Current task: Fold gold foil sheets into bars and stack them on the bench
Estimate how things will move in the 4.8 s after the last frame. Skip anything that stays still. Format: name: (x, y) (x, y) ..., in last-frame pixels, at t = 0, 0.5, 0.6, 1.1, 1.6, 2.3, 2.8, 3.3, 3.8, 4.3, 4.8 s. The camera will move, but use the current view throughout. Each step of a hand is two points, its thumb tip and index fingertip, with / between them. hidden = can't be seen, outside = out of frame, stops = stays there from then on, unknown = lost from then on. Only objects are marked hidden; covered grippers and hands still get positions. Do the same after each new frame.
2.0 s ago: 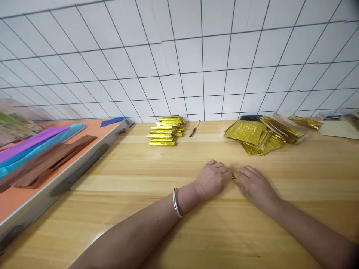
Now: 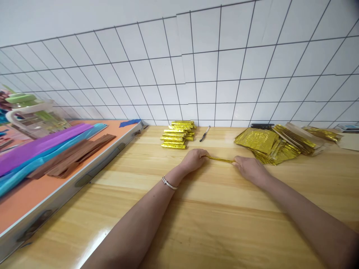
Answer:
left hand: (207, 157)/(210, 157) (211, 162)/(212, 163) (216, 165)/(216, 166) (212, 161)/(212, 163) (212, 162)/(212, 163) (215, 167)/(218, 167) (213, 164)/(216, 164) (209, 162)/(213, 164) (209, 162)/(213, 162) (209, 161)/(212, 161) (215, 167)/(217, 168)
right hand: (235, 163)/(238, 166) (233, 166)/(235, 168) (230, 168)/(231, 169) (231, 167)/(235, 170) (231, 165)/(234, 166) (228, 168)/(230, 171) (230, 167)/(231, 170) (231, 167)/(233, 171) (232, 166)/(235, 170) (233, 167)/(235, 170) (229, 168)/(231, 170)

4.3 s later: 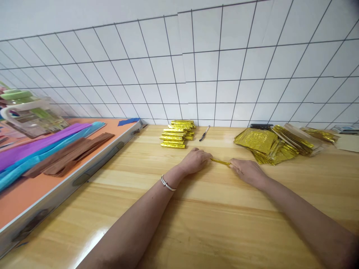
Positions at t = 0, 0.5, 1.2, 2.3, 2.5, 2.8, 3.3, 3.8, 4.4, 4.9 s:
left hand: (208, 160)/(212, 161) (215, 167)/(216, 168) (212, 164)/(212, 166) (216, 170)/(218, 170) (216, 169)/(218, 168) (211, 164)/(216, 165) (211, 164)/(217, 165) (211, 159)/(214, 160) (209, 156)/(209, 160) (208, 156)/(208, 160)
right hand: (232, 167)/(234, 169) (228, 168)/(230, 170) (227, 166)/(230, 167) (226, 169)/(227, 171) (226, 168)/(227, 171) (228, 166)/(230, 169) (230, 165)/(230, 169) (233, 162)/(234, 166) (236, 161)/(240, 165) (235, 161)/(241, 166)

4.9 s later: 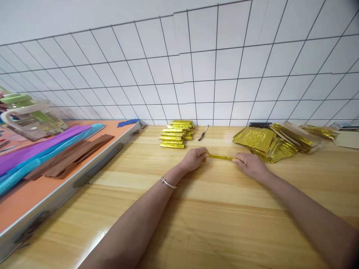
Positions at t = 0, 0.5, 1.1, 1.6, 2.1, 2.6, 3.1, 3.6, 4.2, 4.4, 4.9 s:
left hand: (207, 155)/(207, 159) (207, 155)/(206, 159) (209, 157)/(211, 159) (215, 162)/(217, 162) (213, 160)/(215, 161) (209, 160)/(214, 161) (207, 157)/(209, 159) (208, 156)/(208, 159) (213, 154)/(214, 160) (216, 156)/(216, 159) (216, 158)/(216, 159)
right hand: (234, 160)/(240, 165) (233, 161)/(240, 165) (232, 160)/(238, 160) (227, 164)/(229, 166) (227, 164)/(229, 166) (231, 162)/(231, 165) (234, 161)/(230, 161) (235, 161)/(230, 160) (235, 160)/(229, 154) (235, 160)/(229, 151) (233, 158)/(231, 147)

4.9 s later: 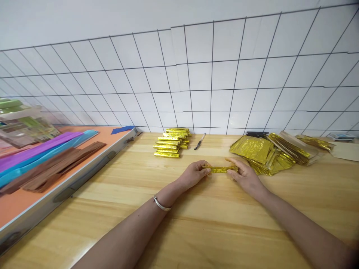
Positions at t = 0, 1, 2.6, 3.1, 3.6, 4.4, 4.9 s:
folded gold foil sheet: (220, 170) (224, 175) (225, 174) (224, 179) (223, 182) stops
left hand: (212, 170)/(211, 171) (215, 180)/(220, 175) (219, 179)/(219, 179) (221, 178)/(218, 179) (222, 180)/(220, 179) (222, 182)/(221, 182) (224, 182)/(220, 182)
right hand: (229, 170)/(227, 158) (235, 163)/(228, 161) (224, 172)/(228, 158) (224, 174)/(227, 163) (226, 175)/(227, 169) (227, 176)/(226, 165) (225, 176)/(224, 165)

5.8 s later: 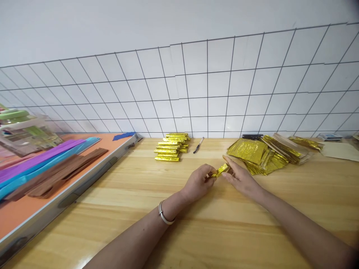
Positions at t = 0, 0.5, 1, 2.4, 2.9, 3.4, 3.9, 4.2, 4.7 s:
folded gold foil sheet: (220, 171) (216, 167) (211, 171) (217, 170) stops
left hand: (215, 178)/(217, 176) (211, 168)/(202, 154) (216, 171)/(211, 163) (218, 177)/(219, 171) (216, 175)/(217, 170) stops
right hand: (224, 173)/(223, 156) (224, 174)/(220, 168) (216, 187)/(215, 183) (226, 173)/(221, 169) (225, 174)/(221, 171) stops

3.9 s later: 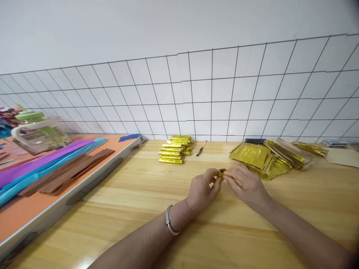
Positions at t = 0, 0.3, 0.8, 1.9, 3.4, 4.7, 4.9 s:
folded gold foil sheet: (220, 174) (220, 174) (219, 174) (221, 175) (223, 175) (224, 186) (224, 191)
left hand: (219, 180)/(219, 175) (220, 179)/(220, 175) (219, 179)/(219, 175) (221, 180)/(220, 175) (220, 182)/(220, 177) (215, 192)/(221, 192) (216, 194)/(221, 194)
right hand: (229, 178)/(224, 177) (229, 178)/(224, 178) (228, 178)/(223, 176) (229, 176)/(227, 177) (225, 180)/(221, 170) (232, 188)/(227, 190) (233, 189)/(230, 195)

